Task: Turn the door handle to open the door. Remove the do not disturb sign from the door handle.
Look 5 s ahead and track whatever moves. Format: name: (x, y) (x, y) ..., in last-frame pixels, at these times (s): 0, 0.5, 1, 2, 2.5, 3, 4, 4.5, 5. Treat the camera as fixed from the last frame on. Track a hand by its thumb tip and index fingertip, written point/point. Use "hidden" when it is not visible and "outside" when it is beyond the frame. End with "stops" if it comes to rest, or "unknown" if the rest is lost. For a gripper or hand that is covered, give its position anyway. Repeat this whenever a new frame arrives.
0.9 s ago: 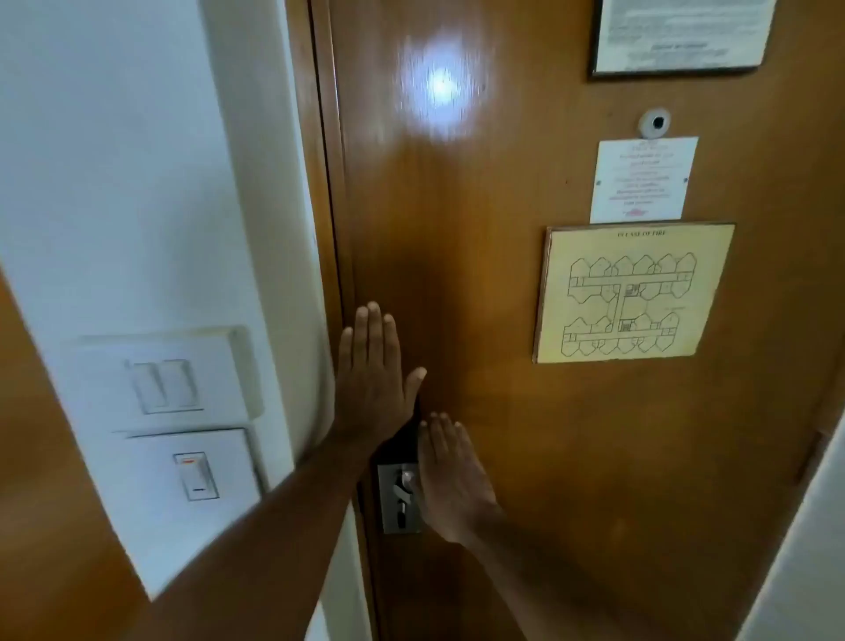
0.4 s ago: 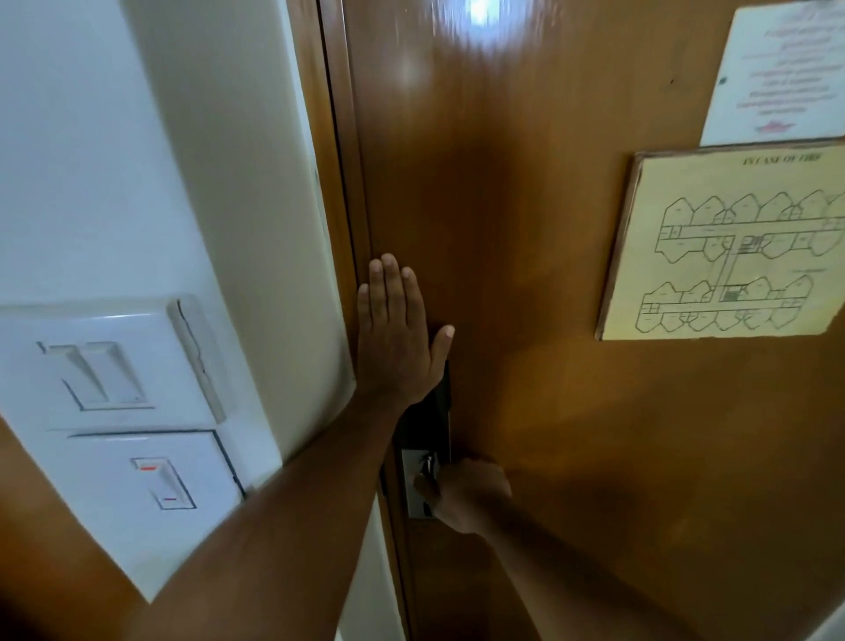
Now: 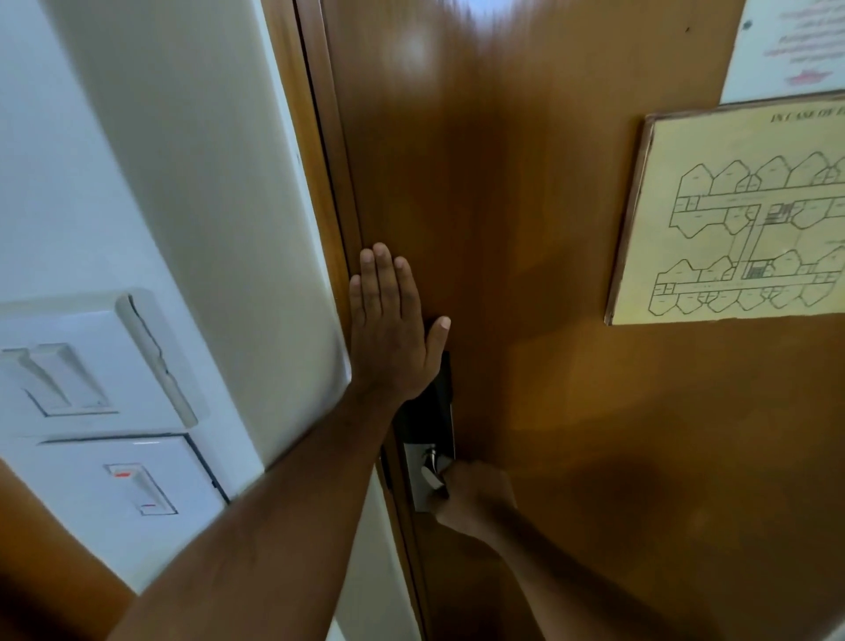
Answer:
brown wooden door: (647, 377) (660, 401) (654, 507) hidden hidden hidden hidden hidden hidden
silver lever door handle: (456, 486) (458, 513) (486, 614) hidden hidden hidden hidden hidden hidden
left hand: (444, 308)/(394, 255) (442, 325)/(387, 267) (441, 438)/(392, 351) outside outside unknown
right hand: (428, 490)/(436, 471) (432, 512)/(440, 507) (462, 602)/(485, 613) unknown

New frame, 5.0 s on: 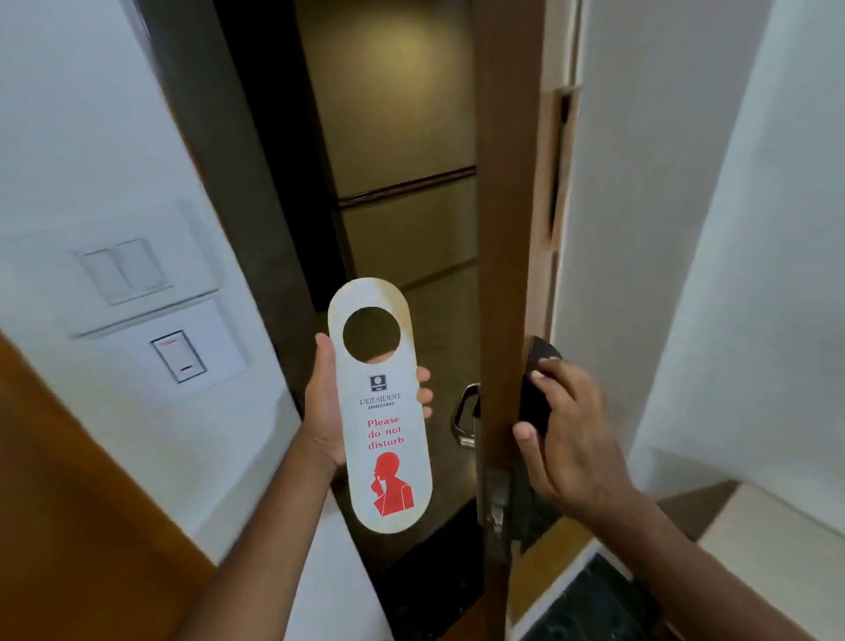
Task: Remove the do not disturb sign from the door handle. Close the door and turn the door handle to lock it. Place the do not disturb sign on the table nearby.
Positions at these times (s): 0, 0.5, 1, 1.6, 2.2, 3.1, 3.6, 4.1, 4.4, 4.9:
brown wooden door: (515, 304) (473, 295) (448, 287) (432, 278) (418, 276) stops
silver lever door handle: hidden (449, 408) (390, 392) (357, 374) (346, 367) (367, 355) (380, 347) (397, 338) hidden hidden
white do not disturb sign: (380, 407) (277, 407) (256, 401) (256, 401) (255, 403) (283, 383) (381, 330) (649, 367) (834, 419) outside
left hand: (347, 335)/(419, 355) (273, 378)/(286, 363) (242, 369)/(247, 367) (241, 379)/(252, 362) (242, 382)/(251, 363) (269, 369)/(269, 357) (374, 328)/(370, 325) (581, 437)/(569, 334) (718, 467)/(724, 405) (785, 587)/(792, 535)
right hand: (518, 415)/(535, 366) (417, 443)/(434, 383) (372, 403)/(398, 401) (348, 386)/(359, 388) (335, 377)/(346, 379) (362, 377)/(366, 353) (405, 401)/(445, 334) (648, 446)/(672, 383) (816, 515)/(838, 446) outside

